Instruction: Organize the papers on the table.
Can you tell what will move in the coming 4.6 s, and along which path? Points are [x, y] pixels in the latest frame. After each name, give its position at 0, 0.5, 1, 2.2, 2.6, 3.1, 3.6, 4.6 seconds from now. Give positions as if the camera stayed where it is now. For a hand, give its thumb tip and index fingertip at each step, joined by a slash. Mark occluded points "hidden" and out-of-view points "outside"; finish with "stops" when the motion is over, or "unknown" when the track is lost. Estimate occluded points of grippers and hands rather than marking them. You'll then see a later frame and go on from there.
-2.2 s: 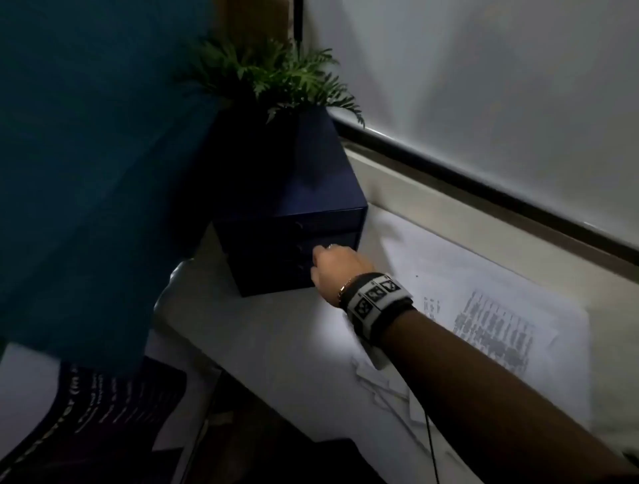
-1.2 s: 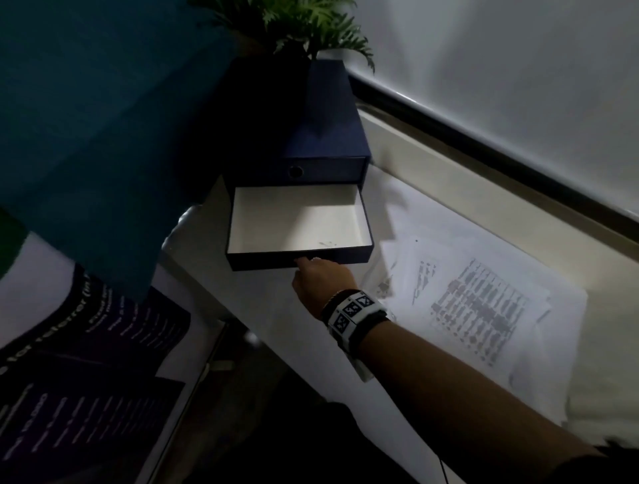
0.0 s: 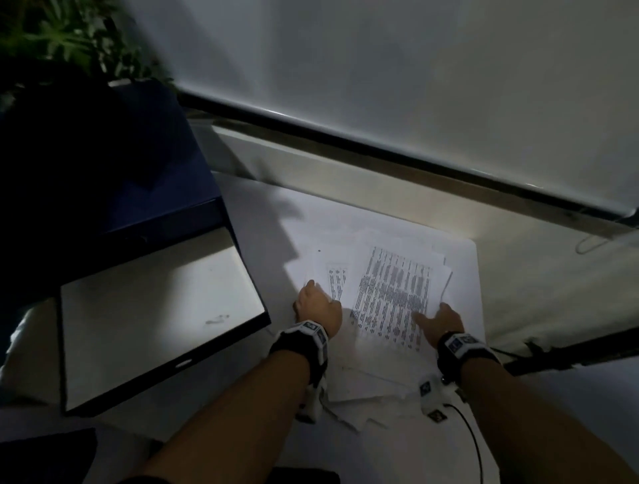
stack of white printed papers: [384, 311] [374, 309] [361, 305] [339, 292] [334, 286] [331, 279] [337, 301] [338, 313]
left hand: [332, 301]/[315, 284] [329, 300]/[321, 290] [326, 308]/[318, 305] [294, 287]/[297, 272] [291, 292]/[297, 270] [289, 289]/[295, 274] [305, 311]/[305, 314] [310, 309]/[299, 304]
right hand: [412, 312]/[443, 307] [415, 301]/[424, 289] [412, 301]/[414, 285] [375, 301]/[409, 304] [361, 301]/[392, 301] [395, 278]/[405, 268] [453, 197]/[454, 188] [380, 300]/[389, 286]

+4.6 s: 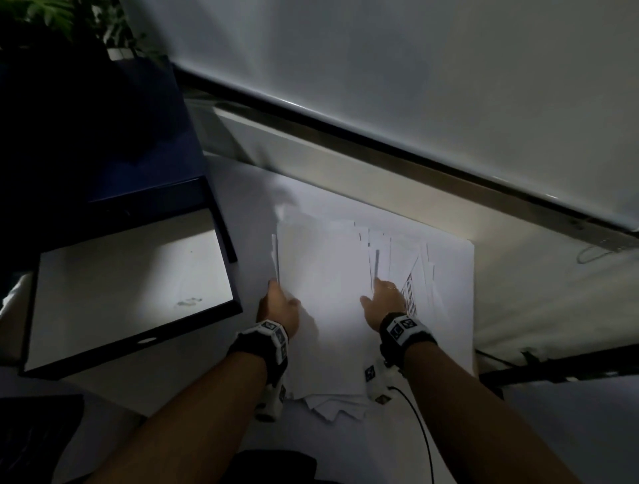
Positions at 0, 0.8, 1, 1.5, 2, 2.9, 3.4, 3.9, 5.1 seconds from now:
stack of white printed papers: [324, 304] [364, 219] [361, 232] [370, 234] [339, 272] [313, 309] [302, 327] [321, 306] [375, 230]
left hand: [294, 298]/[284, 291] [325, 226]/[295, 193] [329, 236]/[298, 199] [324, 247]/[312, 229] [290, 256]/[287, 254] [266, 306]/[261, 300] [282, 301]/[268, 291] [290, 303]/[267, 288] [342, 247]/[320, 222]
right hand: [367, 295]/[378, 281] [390, 243]/[405, 225] [385, 253]/[404, 231] [387, 256]/[402, 247] [410, 276]/[421, 271] [397, 264]/[400, 266] [435, 226]/[434, 232] [357, 300]/[371, 283] [390, 253]/[408, 240]

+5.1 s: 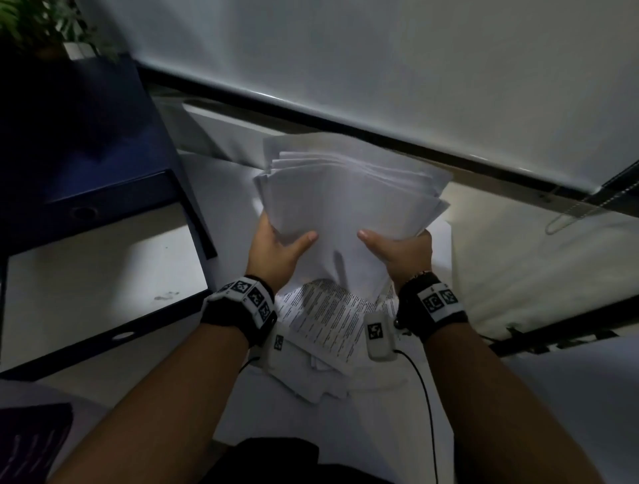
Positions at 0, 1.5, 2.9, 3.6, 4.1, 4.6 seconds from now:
stack of white printed papers: [344, 212] [295, 303] [301, 334] [313, 300] [313, 301] [346, 213]
left hand: [313, 230]/[291, 207] [247, 284]/[243, 281] [258, 287]/[257, 290] [250, 307]/[256, 295] [272, 297]/[252, 291] [294, 255]/[288, 236]
right hand: [360, 232]/[378, 220] [380, 273]/[385, 274] [405, 197]/[409, 183] [379, 280]/[368, 271] [369, 289]/[363, 284] [366, 252]/[378, 240]

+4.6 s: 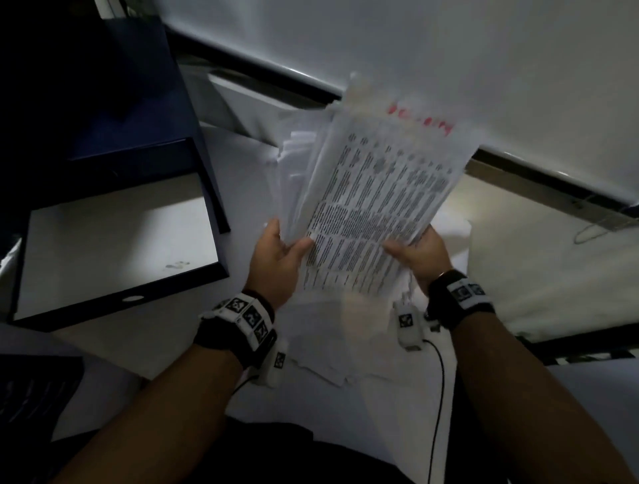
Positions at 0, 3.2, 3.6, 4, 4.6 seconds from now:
stack of white printed papers: [364, 200] [287, 298] [305, 293] [299, 306] [307, 297]
left hand: [307, 238]/[302, 217] [248, 276]/[232, 279] [265, 267]/[248, 270] [263, 274]/[259, 275] [275, 284]/[251, 270]
right hand: [380, 242]/[394, 231] [343, 269]/[355, 264] [421, 170]/[445, 160] [405, 222]/[407, 235] [365, 265]/[365, 272]

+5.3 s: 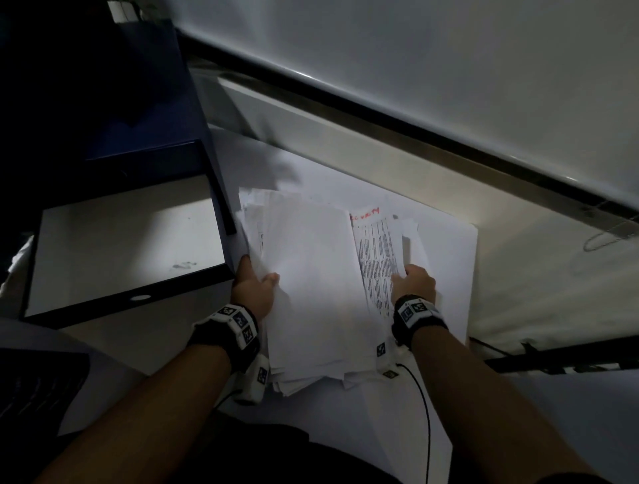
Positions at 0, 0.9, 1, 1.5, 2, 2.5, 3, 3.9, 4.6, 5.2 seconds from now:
stack of white printed papers: [312, 287] [320, 295] [318, 297] [316, 297] [325, 293] [320, 276] [382, 173] [371, 224] [333, 277] [339, 281]
left hand: [274, 272]/[250, 257] [279, 285]/[258, 273] [278, 285]/[260, 274] [278, 286]/[260, 271] [272, 281]/[266, 280] [284, 278]/[271, 264] [314, 225]/[312, 203] [332, 228]/[302, 201] [298, 261]/[279, 264] [309, 278]/[293, 273]
right hand: [399, 277]/[397, 282] [515, 161]/[512, 170] [503, 151]/[499, 152] [512, 103]/[501, 98] [389, 260]/[396, 245] [351, 283]/[370, 260] [412, 212]/[427, 197] [383, 250]/[396, 236] [385, 293]/[384, 281] [412, 276]/[431, 275]

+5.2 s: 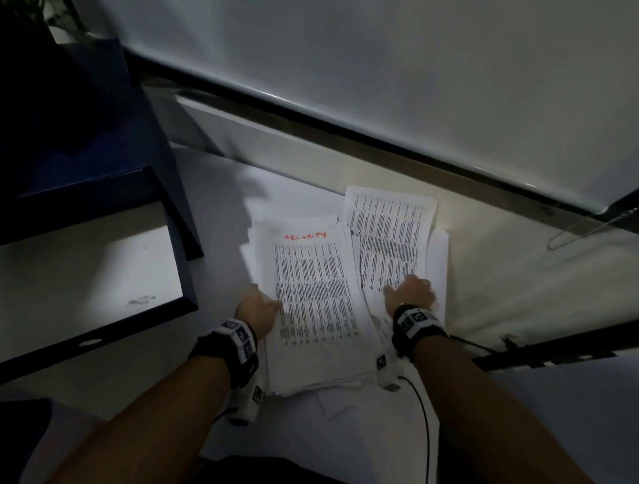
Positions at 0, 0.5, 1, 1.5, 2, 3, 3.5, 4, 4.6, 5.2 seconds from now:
stack of white printed papers: [313, 299] [289, 259] [280, 261] [277, 248] [274, 252] [278, 258] [284, 312] [305, 313] [324, 250] [328, 244]
left hand: [281, 299]/[265, 294] [252, 271]/[248, 256] [241, 273]/[235, 260] [235, 257]/[231, 243] [231, 266]/[230, 253] [239, 274]/[238, 262] [260, 313]/[254, 300] [258, 302]/[247, 305] [273, 274]/[267, 253] [282, 265]/[256, 239]
right hand: [386, 287]/[406, 285] [381, 262]/[427, 255] [391, 265]/[425, 252] [384, 291]/[402, 279] [357, 315]/[390, 273] [391, 264]/[397, 270] [417, 221]/[424, 233] [351, 305]/[360, 303] [352, 262]/[370, 238] [350, 265]/[362, 245]

